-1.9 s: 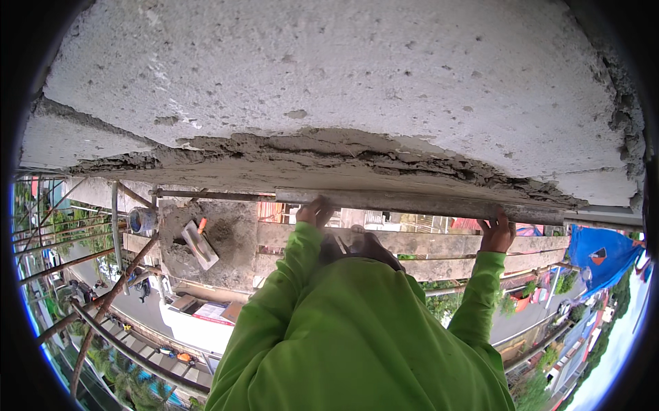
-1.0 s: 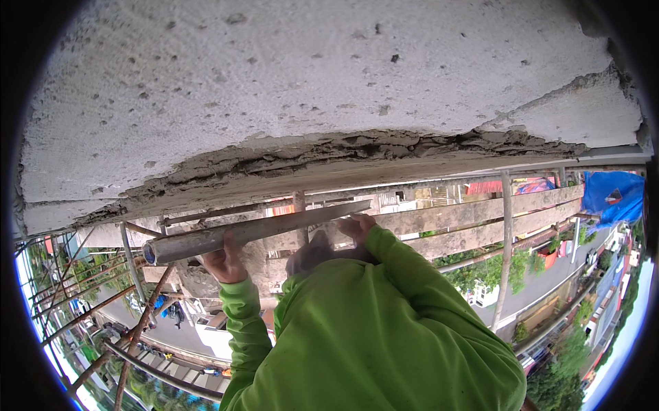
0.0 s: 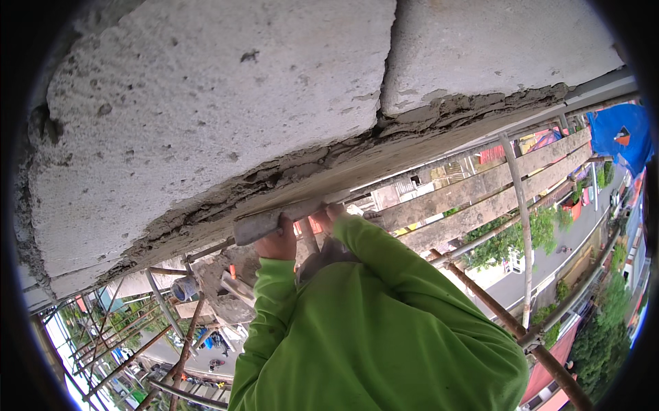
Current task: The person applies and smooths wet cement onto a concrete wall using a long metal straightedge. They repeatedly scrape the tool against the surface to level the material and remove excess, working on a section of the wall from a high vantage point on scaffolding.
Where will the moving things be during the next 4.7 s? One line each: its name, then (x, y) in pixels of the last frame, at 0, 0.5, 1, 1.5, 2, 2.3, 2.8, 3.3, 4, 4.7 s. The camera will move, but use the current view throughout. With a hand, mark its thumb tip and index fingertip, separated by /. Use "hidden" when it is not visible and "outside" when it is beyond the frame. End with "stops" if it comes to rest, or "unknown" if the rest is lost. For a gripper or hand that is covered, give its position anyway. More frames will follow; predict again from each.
long metal straightedge: (291, 213) (287, 214) (287, 215) (276, 226) (275, 245) (259, 237) (231, 237) (240, 233) (330, 197) (359, 190)
left hand: (283, 216)/(277, 208) (286, 218)/(284, 217) (284, 216)/(281, 214) (258, 235)/(257, 232) (198, 280)/(205, 281) (183, 269)/(187, 270) (157, 265)/(160, 266) (164, 262)/(164, 263) (237, 231)/(237, 230) (271, 221)/(267, 226)
right hand: (324, 200)/(317, 199) (322, 228)/(325, 234) (339, 228)/(340, 236) (335, 222)/(335, 228) (371, 195)/(366, 197) (365, 195)/(365, 193) (334, 197)/(332, 196) (345, 189)/(341, 187) (453, 147)/(448, 144) (480, 144)/(476, 141)

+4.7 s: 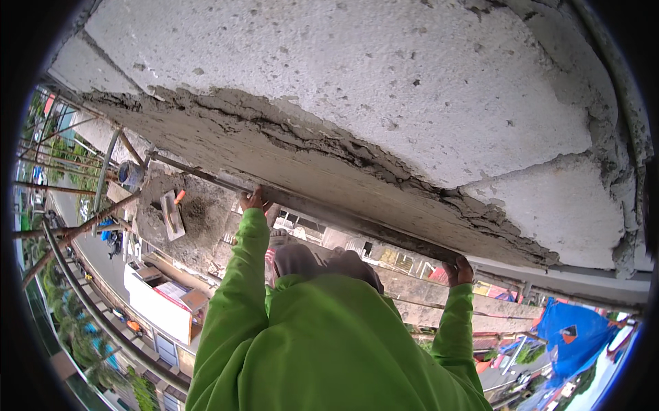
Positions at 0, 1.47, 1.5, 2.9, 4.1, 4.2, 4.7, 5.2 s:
long metal straightedge: (348, 222) (412, 238) (412, 238) (349, 220) (344, 210) (349, 211) (371, 208) (311, 207)
left hand: (258, 187)/(250, 188) (353, 217)/(345, 221) (352, 216)/(344, 221) (281, 199)/(274, 199) (279, 192)/(278, 195) (285, 194)/(280, 197) (327, 203)/(318, 202) (240, 189)/(244, 189)
right hand: (460, 258)/(458, 254) (503, 275)/(504, 269) (503, 274)/(504, 268) (462, 261)/(464, 257) (449, 250)/(444, 247) (454, 251)/(449, 248) (467, 265)/(470, 261) (418, 239)/(413, 238)

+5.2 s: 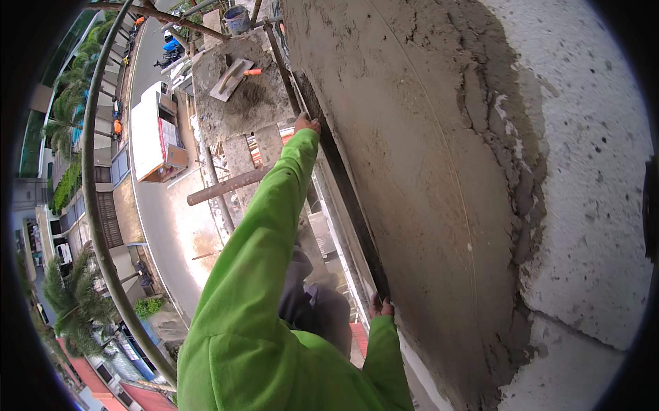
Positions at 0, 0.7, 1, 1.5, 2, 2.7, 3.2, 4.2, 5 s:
long metal straightedge: (345, 187) (354, 190) (370, 214) (393, 237) (356, 161) (376, 196) (398, 232) (358, 117) (373, 160)
left hand: (309, 113)/(312, 117) (329, 127)/(323, 122) (345, 147)/(340, 140) (370, 182)/(366, 170) (318, 51)/(309, 61) (338, 65)/(325, 72) (378, 110)/(360, 113) outside (327, 11)/(313, 18)
right hand: (389, 297)/(386, 293) (392, 313)/(394, 308) (400, 338)/(405, 331) (412, 361)/(412, 356) (389, 299)/(393, 294) (404, 332)/(408, 325) (410, 352)/(414, 344) (401, 291)/(404, 283) (401, 316)/(405, 308)

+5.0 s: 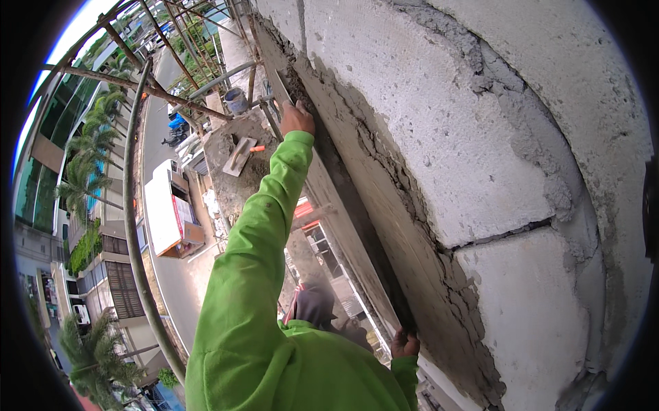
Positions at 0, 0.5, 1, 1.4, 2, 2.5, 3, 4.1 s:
long metal straightedge: (351, 200) (312, 147) (308, 125) (312, 135) (322, 152) (343, 177) (369, 212) (300, 235)
left hand: (299, 101)/(292, 107) (275, 76)/(270, 83) (274, 58)/(269, 63) (276, 67)/(270, 72) (283, 80)/(278, 85) (298, 94)/(291, 97) (325, 132)/(317, 132) (257, 203)/(254, 204)
right hand: (410, 331)/(413, 323) (379, 270)/(383, 262) (365, 242)/(367, 239) (369, 258)/(373, 251) (381, 278)/(382, 272) (394, 301)/(397, 295) (414, 330)/(416, 323) (398, 324)/(393, 318)

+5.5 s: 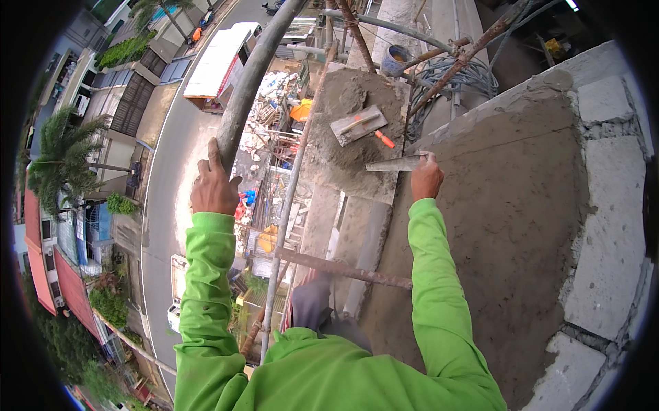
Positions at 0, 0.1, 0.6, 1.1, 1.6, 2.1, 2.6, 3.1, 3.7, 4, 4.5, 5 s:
long metal straightedge: (399, 164) (396, 169) (431, 233) (405, 306) (405, 337) (402, 337) (397, 345) (404, 339) (423, 326) (459, 312) (503, 253) (500, 237)
left hand: (234, 180)/(211, 140) (235, 180)/(211, 140) (232, 173)/(211, 136) (287, 185)/(263, 158) (524, 348)/(515, 344) (512, 335)/(509, 333) (543, 282)/(543, 277) (506, 247)/(499, 235) (431, 272)/(424, 269) (495, 242)/(486, 232) (531, 158)/(520, 147) (513, 144)/(508, 141)
right hand: (420, 160)/(420, 156) (420, 170)/(420, 166) (462, 256)/(459, 249) (437, 372)/(436, 364) (423, 385)/(423, 377) (422, 391)/(422, 383) (418, 392)/(418, 386) (422, 390)/(424, 382) (417, 393)/(419, 389) (420, 389)/(422, 383) (452, 351)/(454, 344) (459, 346)/(461, 339)

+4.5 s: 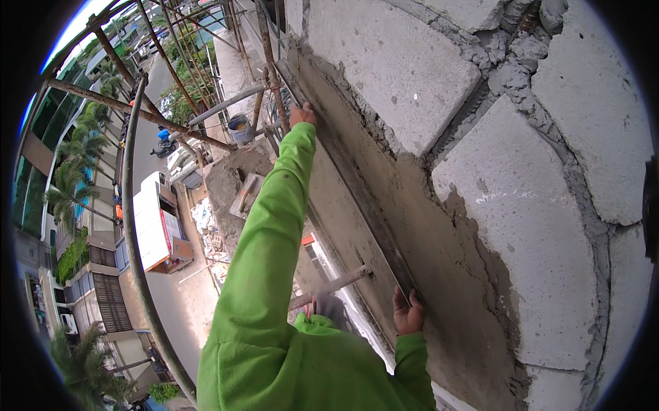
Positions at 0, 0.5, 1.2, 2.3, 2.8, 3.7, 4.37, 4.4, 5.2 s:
long metal straightedge: (352, 183) (347, 174) (359, 182) (343, 156) (349, 165) (343, 159) (352, 180) (351, 179) (354, 175)
left hand: (308, 104)/(297, 107) (307, 108)/(304, 111) (322, 110)/(312, 112) (303, 91)/(297, 93) (310, 95)/(303, 97) (305, 90)/(302, 91) (319, 114)/(312, 113) (315, 113)/(309, 113) (319, 110)/(315, 112)
right hand: (414, 293)/(412, 286) (411, 284)/(411, 277) (421, 308)/(421, 300) (406, 270)/(405, 263) (412, 285)/(410, 277) (402, 272)/(400, 265) (407, 302)/(407, 292) stops

